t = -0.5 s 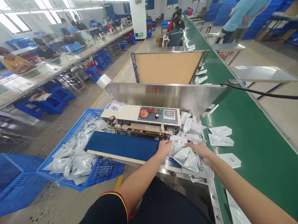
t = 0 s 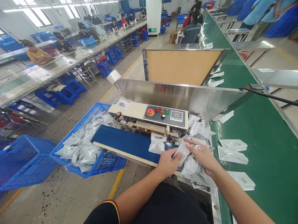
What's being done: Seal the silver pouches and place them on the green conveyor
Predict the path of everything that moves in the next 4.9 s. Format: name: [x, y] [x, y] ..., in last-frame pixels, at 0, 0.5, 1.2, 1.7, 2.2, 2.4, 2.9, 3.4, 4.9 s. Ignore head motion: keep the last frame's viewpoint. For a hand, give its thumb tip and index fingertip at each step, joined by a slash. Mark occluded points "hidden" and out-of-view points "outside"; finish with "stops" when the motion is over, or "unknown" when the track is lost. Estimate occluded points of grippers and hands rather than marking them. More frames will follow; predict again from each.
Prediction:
bunch of silver pouches: [193, 169] [202, 173] [204, 171] [204, 170] hidden hidden hidden hidden hidden
silver pouch: [183, 151] [188, 148] [115, 128] [115, 128] [115, 128] [115, 128] hidden hidden hidden
silver pouch: hidden hidden [183, 146] [188, 148] [155, 139] [155, 139] [155, 139] [155, 139] hidden
silver pouch: hidden hidden hidden hidden [186, 151] [185, 150] [181, 149] [156, 142] hidden
left hand: [181, 153]/[182, 150] [180, 141]/[176, 152] [186, 153]/[186, 150] [179, 141]/[176, 151] [183, 153]/[184, 154] [180, 147]/[180, 157] [176, 141]/[173, 151] [152, 138]/[152, 137] [235, 223]/[220, 208]
right hand: [186, 142]/[185, 142] [191, 148]/[196, 154] [188, 144]/[188, 144] [187, 145]/[193, 149] [188, 142]/[184, 139] [190, 147]/[189, 147] [183, 141]/[188, 144] [186, 160]/[186, 162] outside

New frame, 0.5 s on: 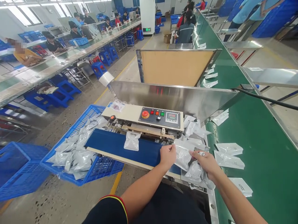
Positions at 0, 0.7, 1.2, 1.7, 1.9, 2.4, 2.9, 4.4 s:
silver pouch: [183, 154] [105, 137] [105, 137] [105, 137] [105, 137] hidden hidden hidden
silver pouch: hidden [175, 157] [182, 155] [147, 149] [147, 149] [147, 149] [147, 149] hidden
silver pouch: hidden hidden hidden [182, 154] [181, 153] [177, 151] [152, 145] hidden
left hand: [176, 143]/[173, 155] [182, 156]/[182, 152] [175, 143]/[172, 154] [179, 156]/[180, 157] [176, 149]/[177, 160] [172, 143]/[169, 154] [147, 142]/[148, 140] [231, 223]/[217, 208]
right hand: [187, 149]/[192, 156] [183, 146]/[184, 146] [183, 147]/[189, 150] [183, 144]/[180, 141] [186, 150]/[185, 149] [179, 142]/[184, 145] [183, 162]/[182, 164] outside

